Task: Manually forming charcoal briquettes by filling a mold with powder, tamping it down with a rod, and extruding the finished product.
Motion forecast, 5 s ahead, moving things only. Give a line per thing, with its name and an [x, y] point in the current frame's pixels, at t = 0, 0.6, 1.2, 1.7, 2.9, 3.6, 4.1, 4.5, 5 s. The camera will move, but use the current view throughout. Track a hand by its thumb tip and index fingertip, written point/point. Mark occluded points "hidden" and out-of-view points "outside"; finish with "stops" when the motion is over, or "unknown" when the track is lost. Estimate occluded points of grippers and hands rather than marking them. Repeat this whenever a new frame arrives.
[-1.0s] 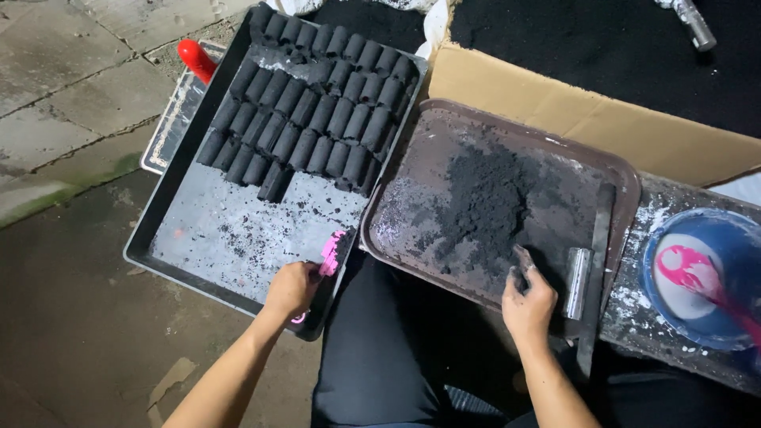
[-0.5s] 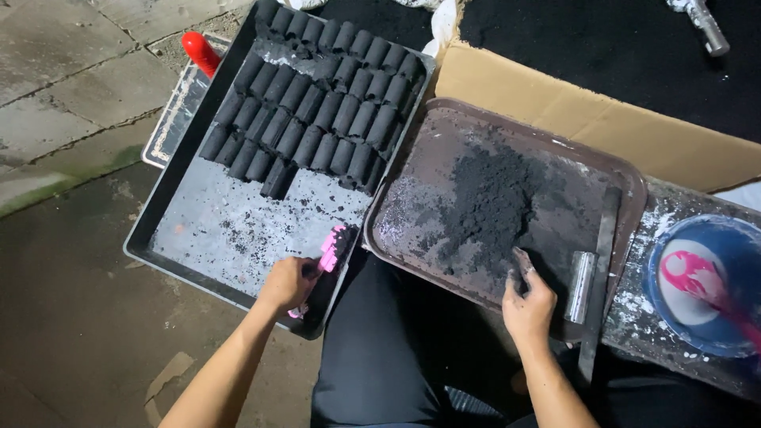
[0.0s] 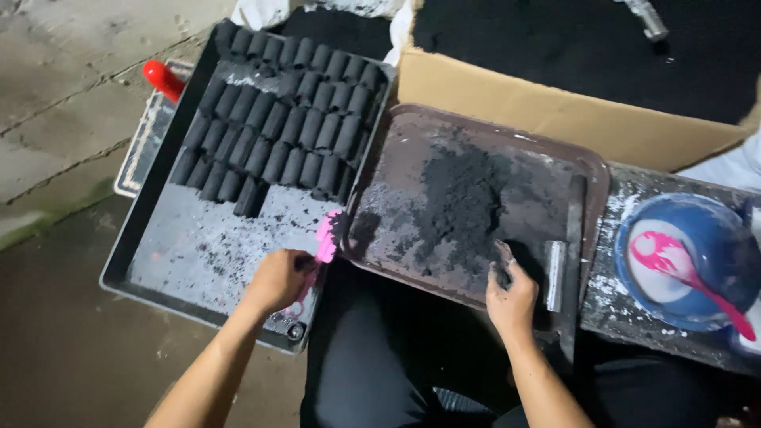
pink plastic spatula: [322, 253] [455, 192] [287, 232] [311, 249] [279, 271] [281, 265] [292, 251] [291, 261] [260, 275]
left hand: [312, 273]/[318, 270] [430, 205]/[431, 200] [269, 252]/[275, 249] [289, 264]/[295, 266] [255, 264]/[265, 272] [254, 258]/[270, 259] [272, 239]/[284, 243] [264, 250]/[285, 253] [235, 268]/[253, 269]
right hand: [496, 261]/[496, 244] [533, 250]/[532, 253] [509, 256]/[512, 253] [499, 264]/[501, 254] [496, 272]/[498, 260] [491, 275]/[492, 256] stops

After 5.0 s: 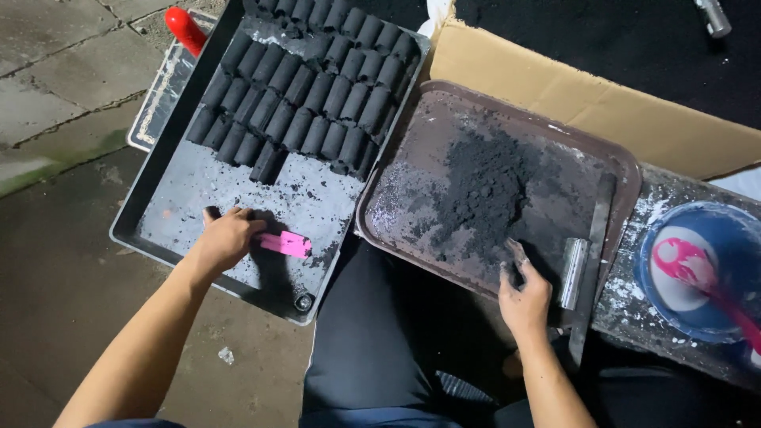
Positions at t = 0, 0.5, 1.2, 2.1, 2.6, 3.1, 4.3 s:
pink plastic spatula: [274, 243] [293, 249] [289, 241] [489, 183] [350, 194] [305, 224] [361, 238]
blue plastic bowl: [706, 272] [706, 272] [706, 272] [706, 272] [706, 272] [706, 272] [725, 248]
pink plastic spoon: [708, 283] [708, 283] [708, 283] [708, 283] [708, 283] [708, 283] [726, 262]
left hand: [250, 233]/[267, 236] [269, 243]/[287, 244] [262, 233]/[287, 235] [446, 188]/[449, 185] [308, 225]/[314, 212] [291, 245]/[278, 213] [671, 230]/[656, 202]
right hand: [507, 268]/[511, 249] [506, 262]/[510, 244] [503, 264]/[507, 244] [532, 251]/[537, 243] [528, 246]/[530, 241] [525, 265]/[527, 229] outside

